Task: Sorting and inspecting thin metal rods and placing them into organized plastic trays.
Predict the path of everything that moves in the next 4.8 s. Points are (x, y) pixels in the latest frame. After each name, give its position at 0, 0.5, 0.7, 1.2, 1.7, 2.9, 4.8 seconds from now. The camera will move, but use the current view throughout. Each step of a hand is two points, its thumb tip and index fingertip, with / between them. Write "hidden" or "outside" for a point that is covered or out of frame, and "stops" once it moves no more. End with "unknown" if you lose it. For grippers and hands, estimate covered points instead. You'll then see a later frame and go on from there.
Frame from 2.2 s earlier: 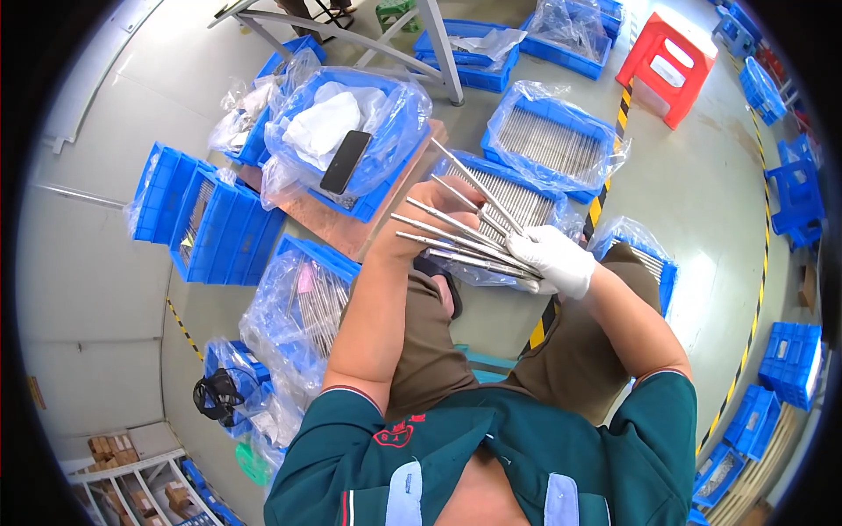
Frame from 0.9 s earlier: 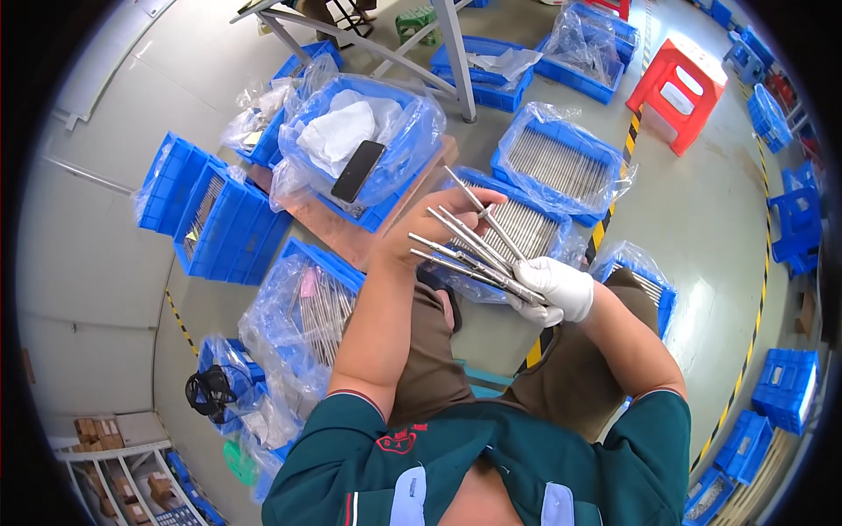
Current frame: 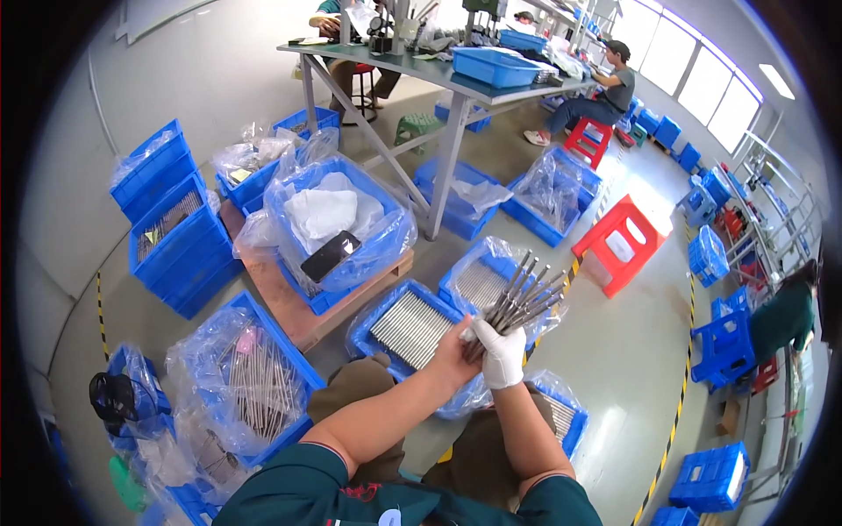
bundle of thin metal rods: (510, 305) (505, 343) (475, 343) (424, 370) (480, 329) (486, 318) (459, 341)
left hand: (467, 317)/(486, 320) (468, 331)/(467, 345) (448, 305)/(437, 308) (438, 321)/(429, 319) (406, 271)/(413, 284) (419, 287)/(437, 288) (412, 287)/(421, 286)
right hand: (477, 320)/(483, 312) (574, 303)/(562, 314) (519, 333)/(497, 342) (433, 398)/(420, 409) (484, 353)/(480, 366) (492, 355)/(493, 349) (474, 367)/(469, 367)

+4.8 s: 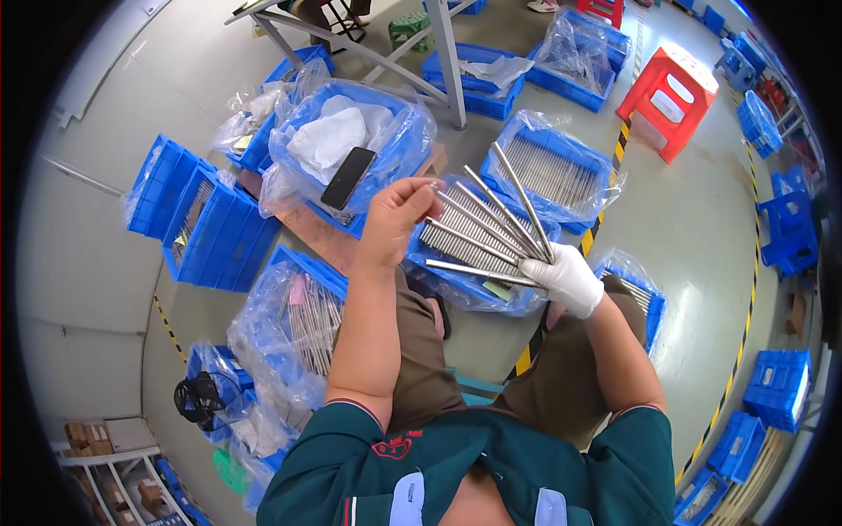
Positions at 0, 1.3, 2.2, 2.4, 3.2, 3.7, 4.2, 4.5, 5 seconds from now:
bundle of thin metal rods: (497, 234) (482, 250) (476, 261) (476, 261) (471, 270) (462, 287) (467, 286) (468, 289) (500, 281)
small metal ring gauge: (435, 188) (436, 196) (478, 260) (420, 214) (469, 240) (421, 195) (466, 234) (395, 173) (404, 168)
left hand: (422, 186)/(434, 182) (425, 204)/(448, 188) (468, 274)/(489, 247) (415, 226)/(429, 199) (457, 248)/(475, 226) (407, 195)/(430, 186) (464, 239)/(477, 224) (389, 180)/(408, 168) (385, 165)/(415, 161)
right hand: (520, 261)/(516, 262) (516, 259)/(517, 290) (510, 273)/(511, 311) (512, 279)/(514, 315) (503, 280)/(508, 321) (495, 300)/(504, 335) (499, 297)/(501, 330) (501, 302)/(511, 334) (493, 293)/(486, 295)

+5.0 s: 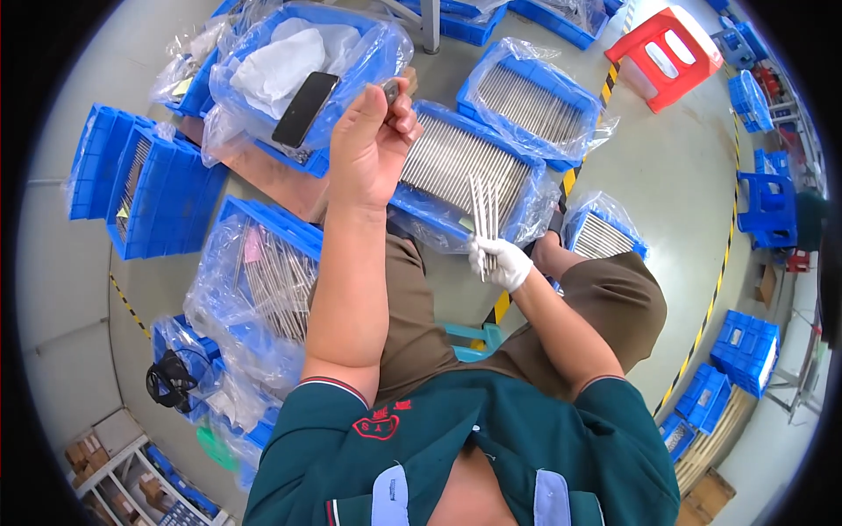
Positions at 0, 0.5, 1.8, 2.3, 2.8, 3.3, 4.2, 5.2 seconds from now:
bundle of thin metal rods: (485, 224) (510, 195) hidden hidden hidden hidden hidden hidden
small metal ring gauge: (391, 93) (377, 102) (387, 105) (392, 105) (432, 112) hidden hidden (512, 179)
left hand: (367, 88)/(405, 84) (339, 100)/(397, 92) (341, 102)/(409, 94) (362, 92)/(432, 93) (404, 112)/(444, 119) (476, 208)/(485, 229) (569, 297)/(561, 301) (512, 179)/(519, 178)
right hand: (479, 236)/(470, 238) (499, 205)/(494, 206) (516, 200)/(516, 197) (507, 214)/(509, 216) (500, 227)/(501, 235) (471, 210)/(484, 208) (507, 166)/(520, 165) (549, 138)/(565, 148)

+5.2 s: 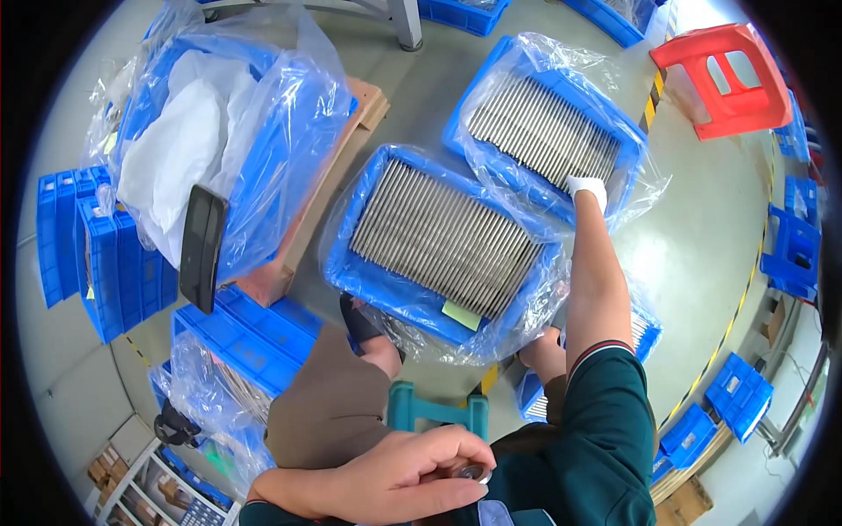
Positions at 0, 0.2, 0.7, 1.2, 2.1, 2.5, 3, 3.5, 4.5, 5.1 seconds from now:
bundle of thin metal rods: hidden hidden (581, 145) (590, 148) (666, 173) (631, 492) (506, 421) (482, 437) (461, 423) (447, 447)
small metal ring gauge: (474, 475) (466, 465) (466, 440) (469, 438) (428, 460) (354, 478) (318, 483) (322, 507) (322, 495) (394, 520)
left hand: (469, 492)/(488, 461) (468, 485)/(489, 452) (461, 461)/(487, 428) (464, 456)/(488, 424) (412, 456)/(436, 458) (323, 483)/(364, 469) (282, 493)/(327, 468) (318, 520)/(343, 496) (312, 510)/(318, 478) outside/(395, 504)
right hand: (569, 176)/(587, 187) (563, 169)/(584, 182) (577, 175)/(584, 180) (580, 172)/(585, 177) (655, 222)/(635, 242) (584, 499)/(579, 487) (516, 451)/(516, 440) (504, 464)/(516, 443) (497, 455)/(507, 427) (478, 472)/(479, 449)

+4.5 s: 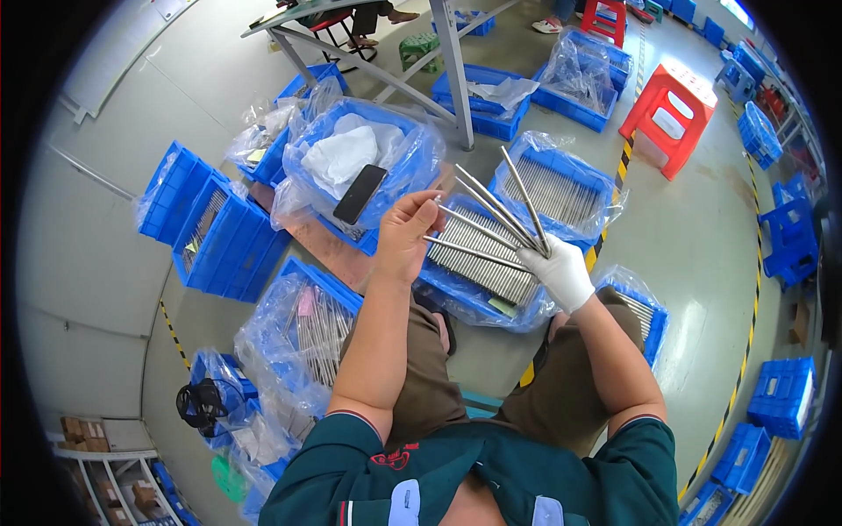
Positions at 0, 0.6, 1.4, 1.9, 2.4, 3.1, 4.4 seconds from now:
bundle of thin metal rods: (497, 221) (491, 226) (489, 239) (487, 238) (488, 238) (484, 252) (476, 264)
small metal ring gauge: (437, 201) (465, 232) (432, 203) (448, 218) (405, 192) (436, 202) (430, 207)
left hand: (431, 203)/(439, 192) (458, 241)/(467, 216) (415, 199)/(433, 194) (438, 213)/(453, 206) (393, 194)/(414, 187) (425, 205)/(442, 196) (421, 211)/(438, 200)
right hand: (520, 251)/(525, 247) (512, 261)/(511, 256) (512, 268)/(512, 277) (509, 265)/(504, 268) (514, 265)/(513, 274) (512, 264)/(515, 286) (507, 278)/(501, 306)

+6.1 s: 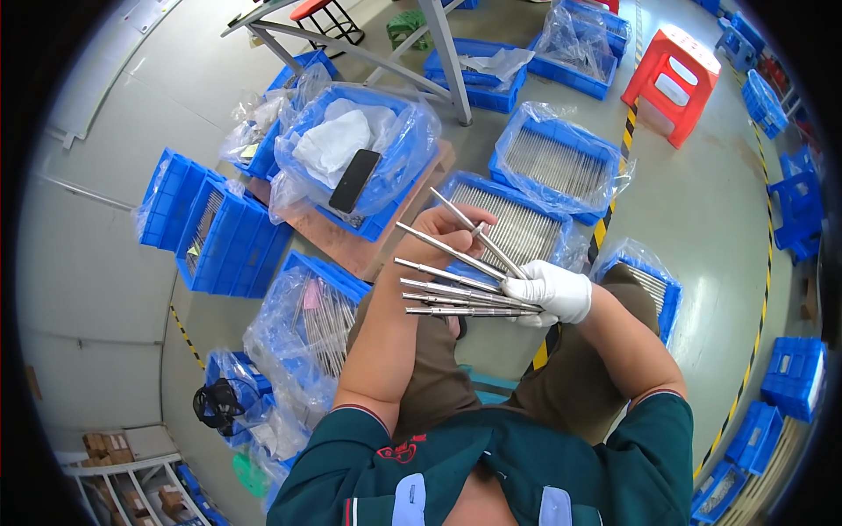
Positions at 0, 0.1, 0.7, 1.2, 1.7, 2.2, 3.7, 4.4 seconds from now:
bundle of thin metal rods: (474, 274) (473, 273) (532, 176) (556, 198) (505, 240) (470, 269) (512, 188) (522, 179)
small metal ring gauge: (479, 230) (480, 229) (501, 222) hidden hidden hidden (432, 182) (455, 200)
left hand: (459, 231)/(481, 213) (467, 232)/(488, 217) (486, 214)/(510, 216) (515, 210)/(536, 221) (468, 197)/(460, 205) (463, 203)/(458, 214) (426, 181)/(440, 175) (461, 202)/(466, 190)
right hand: (503, 283)/(509, 310) (504, 282)/(510, 310) (513, 218)/(519, 233) (544, 165)/(555, 150) (551, 237)/(531, 259) (490, 299)/(491, 318) (532, 221)/(542, 214) (539, 212)/(546, 210)

